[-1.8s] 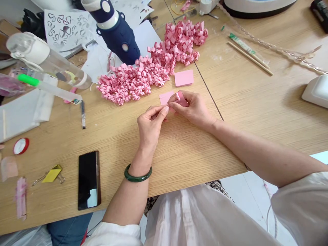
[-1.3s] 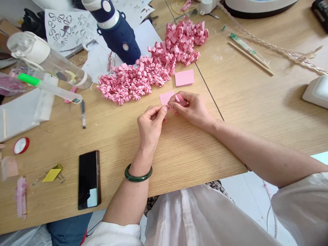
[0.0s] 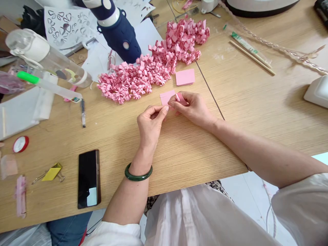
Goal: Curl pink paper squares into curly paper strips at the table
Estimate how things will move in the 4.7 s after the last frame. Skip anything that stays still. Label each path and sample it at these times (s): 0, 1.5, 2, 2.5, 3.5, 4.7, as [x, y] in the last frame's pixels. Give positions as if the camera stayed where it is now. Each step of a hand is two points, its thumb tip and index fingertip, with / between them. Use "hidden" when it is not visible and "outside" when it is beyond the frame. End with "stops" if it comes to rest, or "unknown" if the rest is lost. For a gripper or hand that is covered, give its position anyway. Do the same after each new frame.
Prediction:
pink paper square with cut strips: [179, 100] [177, 102] [177, 102] [178, 103] [173, 102] [173, 107]
right hand: [168, 102]/[172, 106] [168, 106]/[170, 109] [168, 107]/[171, 110] [168, 106]/[168, 109] [163, 107]/[164, 108] [166, 106]/[166, 109]

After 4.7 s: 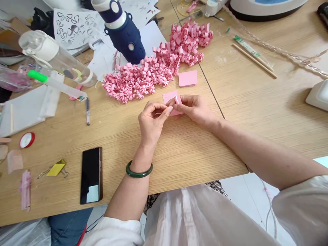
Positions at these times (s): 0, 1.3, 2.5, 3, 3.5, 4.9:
pink paper square with cut strips: [176, 107] [176, 110] [172, 116] [175, 107] [171, 104] [173, 106]
left hand: [172, 107]/[168, 110] [174, 110]/[159, 106] [176, 118]/[158, 94] [168, 103]/[169, 110] [167, 103]/[167, 107] [169, 105]/[172, 106]
right hand: [169, 107]/[169, 109] [169, 107]/[168, 113] [165, 111]/[167, 122] [171, 98]/[167, 107] [169, 104]/[169, 101] [170, 104]/[174, 107]

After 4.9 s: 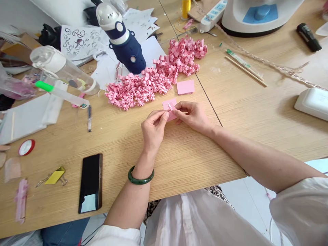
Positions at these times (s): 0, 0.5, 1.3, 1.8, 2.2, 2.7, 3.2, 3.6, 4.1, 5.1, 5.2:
pink paper square with cut strips: [172, 113] [172, 114] [171, 116] [168, 117] [167, 117] [167, 116] [165, 116] [165, 116] [170, 114] [171, 121] [172, 121]
left hand: [169, 112]/[171, 113] [168, 113]/[170, 113] [170, 114]/[170, 116] [171, 113]/[166, 115] [172, 113]/[166, 115] [161, 107]/[167, 110] [169, 113]/[169, 113] [170, 113]/[169, 113] [165, 110]/[166, 113] [172, 115]/[170, 115] [172, 115]/[170, 115]

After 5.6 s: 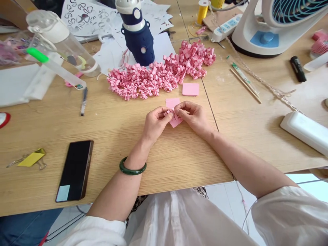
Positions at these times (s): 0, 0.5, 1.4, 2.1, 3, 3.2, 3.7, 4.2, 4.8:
left hand: [175, 113]/[173, 113] [172, 111]/[170, 108] [173, 110]/[172, 112] [174, 111]/[173, 113] [169, 106]/[170, 107] [174, 110]/[173, 111] [173, 110]/[173, 112] [175, 113]/[173, 112] [173, 111]/[170, 111]
right hand: [174, 110]/[176, 113] [174, 110]/[176, 112] [173, 113]/[174, 114] [174, 113]/[175, 114] [175, 111]/[176, 113] [175, 111]/[177, 113] [172, 112]/[176, 114] [170, 113]/[175, 115] [173, 110]/[176, 104]

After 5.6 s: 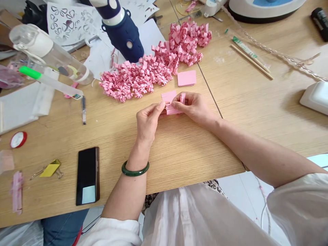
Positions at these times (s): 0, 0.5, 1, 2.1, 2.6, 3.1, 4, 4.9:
pink paper square with cut strips: [174, 107] [174, 108] [175, 109] [175, 107] [176, 106] [170, 102] [166, 108] [165, 107]
left hand: [165, 101]/[169, 103] [168, 105]/[170, 106] [169, 105]/[168, 107] [168, 106]/[170, 104] [171, 108]/[169, 109] [163, 101]/[164, 106] [159, 104]/[160, 105] [166, 104]/[163, 95]
right hand: [167, 103]/[175, 106] [168, 105]/[175, 107] [167, 108]/[172, 108] [169, 105]/[174, 107] [169, 104]/[172, 106] [172, 94]/[175, 104] [164, 95]/[169, 103] [168, 97]/[171, 107]

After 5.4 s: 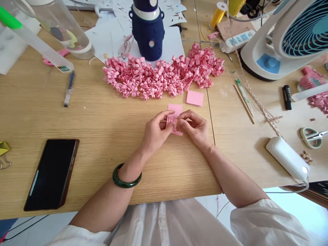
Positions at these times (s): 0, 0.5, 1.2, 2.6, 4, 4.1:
pink paper square with cut strips: [175, 125] [175, 124] [177, 124] [185, 116] [190, 119] [189, 119]
left hand: [178, 122]/[177, 112] [173, 120]/[176, 114] [176, 122]/[179, 120] [177, 118]/[175, 121] [181, 121]/[180, 122] [181, 121]/[180, 122]

